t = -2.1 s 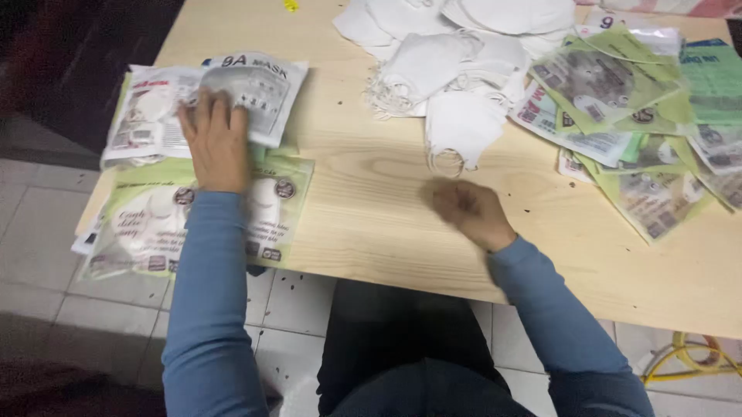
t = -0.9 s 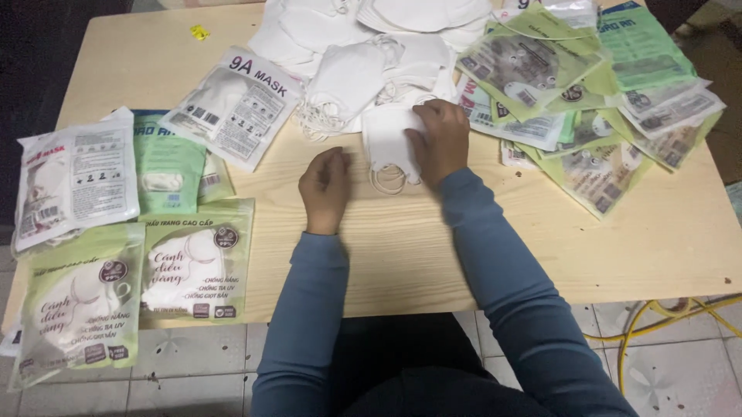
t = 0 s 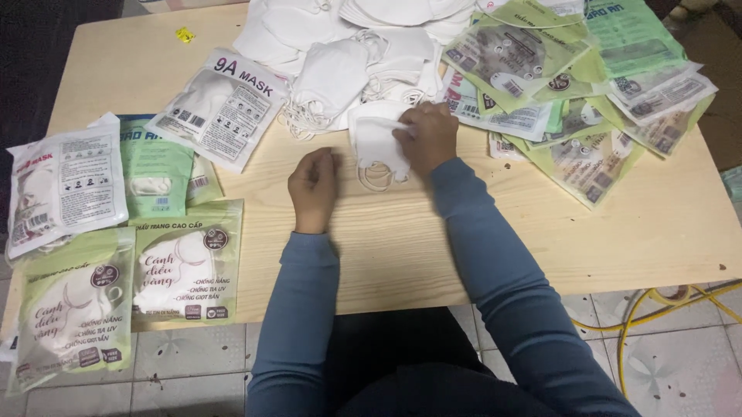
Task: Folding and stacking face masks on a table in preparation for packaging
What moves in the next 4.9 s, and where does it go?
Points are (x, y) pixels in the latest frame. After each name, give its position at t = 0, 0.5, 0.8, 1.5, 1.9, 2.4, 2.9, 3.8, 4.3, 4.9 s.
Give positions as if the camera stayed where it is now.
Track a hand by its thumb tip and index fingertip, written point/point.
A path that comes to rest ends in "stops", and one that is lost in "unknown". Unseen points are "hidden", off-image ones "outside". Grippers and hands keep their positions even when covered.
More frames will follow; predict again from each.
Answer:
white face mask stack: (378, 141) (349, 172) (350, 181) (333, 176) (346, 178) (346, 179) (348, 184) (349, 193) (347, 188) (354, 190)
white face mask: hidden (371, 125) (371, 125) (375, 142) (358, 173) (356, 175) (356, 181) (359, 190) (366, 189) (365, 189)
left hand: (324, 157)/(329, 148) (321, 160)/(328, 151) (325, 162)/(333, 155) (308, 160)/(316, 156) (312, 156)/(324, 151) (314, 158)/(326, 156) (319, 161)/(329, 164) (320, 158)/(333, 165) (321, 156)/(336, 163) (326, 158)/(342, 163)
right hand: (396, 134)/(404, 126) (369, 137)/(370, 126) (386, 141)/(396, 102) (389, 124)/(393, 107) (365, 152)/(365, 134) (360, 156)/(357, 136) (350, 168)/(349, 140) (341, 174)/(339, 160) (353, 166)/(355, 151) (347, 163)/(351, 146)

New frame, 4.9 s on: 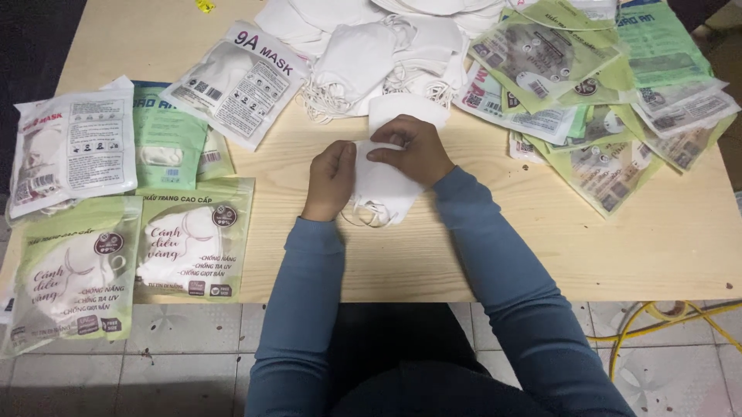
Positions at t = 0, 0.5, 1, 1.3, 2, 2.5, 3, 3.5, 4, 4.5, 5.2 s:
white face mask stack: (377, 181) (378, 184) (380, 186) (380, 185) (377, 174) (366, 166) (362, 166) (364, 167) (365, 166) (352, 166) (362, 167)
white face mask: (386, 181) (384, 183) (385, 185) (385, 184) (379, 173) (367, 165) hidden hidden hidden hidden hidden
white face mask: (406, 110) (406, 110) (406, 110) (406, 110) (406, 110) (392, 122) (375, 156) (366, 162) (365, 163) hidden hidden
white face mask: hidden hidden hidden hidden hidden hidden hidden (397, 115) (397, 115) (390, 122) (366, 164)
left hand: (347, 146)/(363, 153) (352, 147)/(365, 155) (355, 154)/(367, 158) (355, 152)/(366, 155) (354, 152)/(361, 145) (341, 147)/(345, 137) (331, 142)/(338, 131) (336, 146)/(342, 136) (334, 146)/(340, 137) (323, 146)/(329, 137) (331, 143)/(340, 137)
right hand: (369, 152)/(374, 136) (364, 155)/(365, 137) (365, 154)/(370, 144) (365, 150)/(368, 139) (401, 116)/(402, 108) (413, 123)/(416, 119) (384, 134)/(384, 126) (380, 136)/(383, 132) (416, 126)/(422, 101) (407, 115)/(411, 106) (381, 147)/(380, 139)

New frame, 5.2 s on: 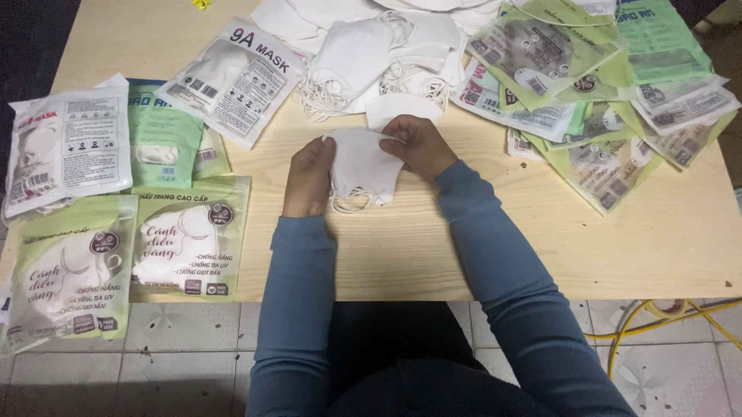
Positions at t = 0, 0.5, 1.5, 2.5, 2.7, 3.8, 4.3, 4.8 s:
white face mask: (399, 111) (394, 119) (359, 159) (368, 158) (363, 160) hidden hidden hidden
small bunch of white face masks: (349, 58) (349, 58) (349, 58) (347, 50) (354, 63) (420, 135) (421, 128) (421, 128)
left hand: (331, 141)/(340, 135) (322, 143)/(328, 136) (332, 139)/(335, 130) (340, 138)/(347, 132) (333, 138)/(339, 139) (337, 146)/(344, 140) (344, 145)/(349, 141) (347, 143)/(354, 142)
right hand: (381, 146)/(381, 137) (416, 121)/(425, 93) (383, 138)/(382, 133) (378, 76)/(379, 57) (412, 73)/(399, 49) (447, 109)/(425, 60) (377, 70)/(387, 29) (380, 73)/(378, 48)

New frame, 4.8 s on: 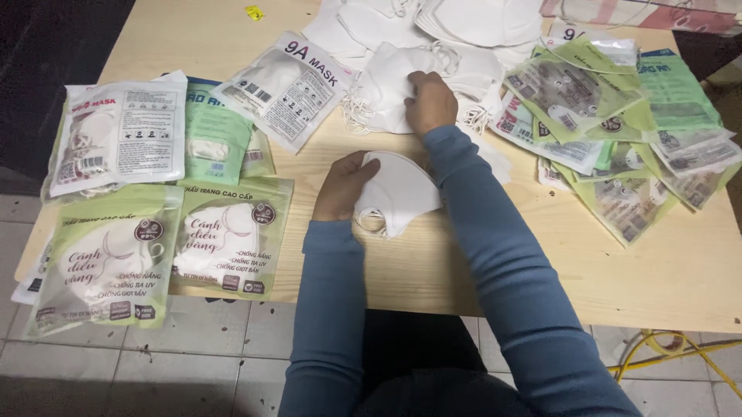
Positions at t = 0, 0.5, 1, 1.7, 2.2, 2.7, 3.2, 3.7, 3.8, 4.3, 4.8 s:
white face mask stack: (397, 190) (397, 192) (388, 197) (395, 204) (401, 204) (385, 170) (397, 189) (396, 190) (393, 191) (391, 196) (402, 196)
white face mask: (392, 83) (444, 56) (448, 194) (422, 208) (415, 203) (394, 167) (409, 186) (406, 187) (404, 188) hidden hidden
white face mask: hidden hidden hidden hidden hidden hidden (449, 157) (452, 161) (452, 163) (424, 185) (405, 193)
left hand: (377, 163)/(383, 163) (378, 164)/(383, 163) (383, 169)/(386, 162) (389, 173)/(393, 165) (384, 168)/(396, 165) (356, 153)/(357, 141) (369, 167)/(379, 153) (374, 173)/(380, 160) (373, 173)/(380, 161) (377, 155)/(387, 160) (384, 168)/(388, 166)
right hand: (409, 101)/(409, 78) (490, 60)/(497, 53) (424, 157)/(426, 149) (409, 190)/(409, 178) (403, 181)/(407, 170) (445, 151)/(453, 139) (447, 171)/(456, 158) (461, 167)/(472, 141) (460, 166)/(465, 149) (424, 168)/(430, 154) (437, 147)/(439, 144)

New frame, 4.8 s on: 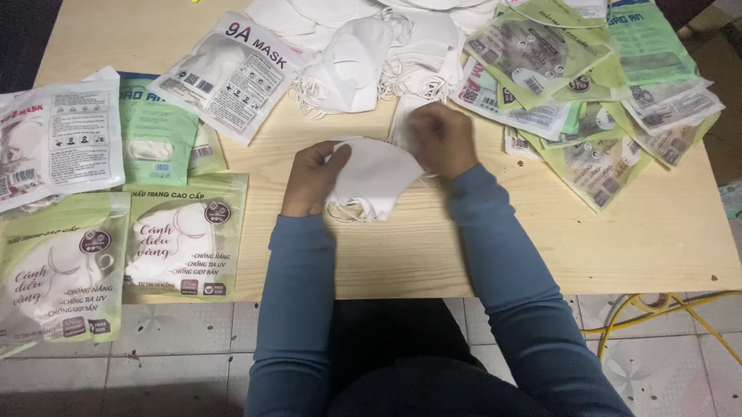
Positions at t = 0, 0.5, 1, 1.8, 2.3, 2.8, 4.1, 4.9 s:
white face mask: hidden (422, 129) (426, 128) (374, 167) (366, 170) (368, 173) hidden hidden
white face mask: hidden hidden hidden (434, 124) (434, 124) (420, 129) (371, 173) (371, 173)
right hand: (404, 121)/(406, 118) (433, 130)/(450, 109) (438, 112)/(451, 107) (378, 155)/(382, 133) (366, 160)/(373, 145) (432, 133)/(445, 110) (375, 147)/(382, 142) (427, 132)/(441, 110)

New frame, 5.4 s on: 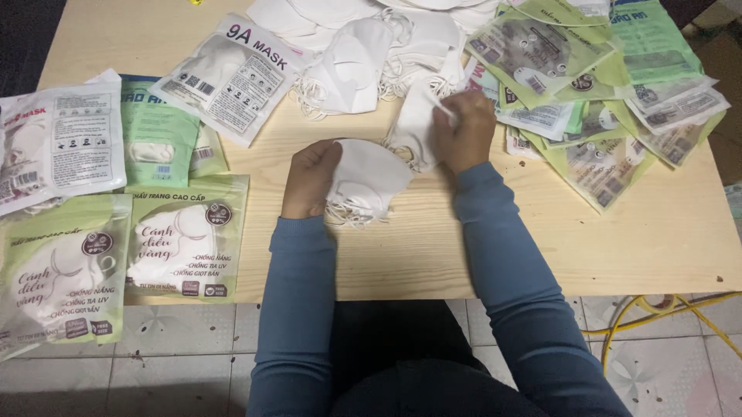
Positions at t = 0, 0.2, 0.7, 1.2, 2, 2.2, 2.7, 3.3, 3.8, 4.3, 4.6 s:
white face mask: (419, 123) (412, 125) (368, 174) (372, 175) (372, 176) (373, 176) hidden hidden hidden hidden hidden
white face mask: hidden hidden (432, 125) (426, 128) (417, 132) (417, 131) (382, 167) (370, 176) stops
right hand: (438, 108)/(443, 105) (428, 114)/(440, 102) (371, 167)/(374, 146) (390, 146)/(395, 127) (440, 127)/(442, 119) (440, 119)/(441, 117) (393, 138)/(393, 130) (383, 149)/(382, 142) (381, 149)/(381, 143) (428, 139)/(441, 115) (438, 123)/(439, 120)

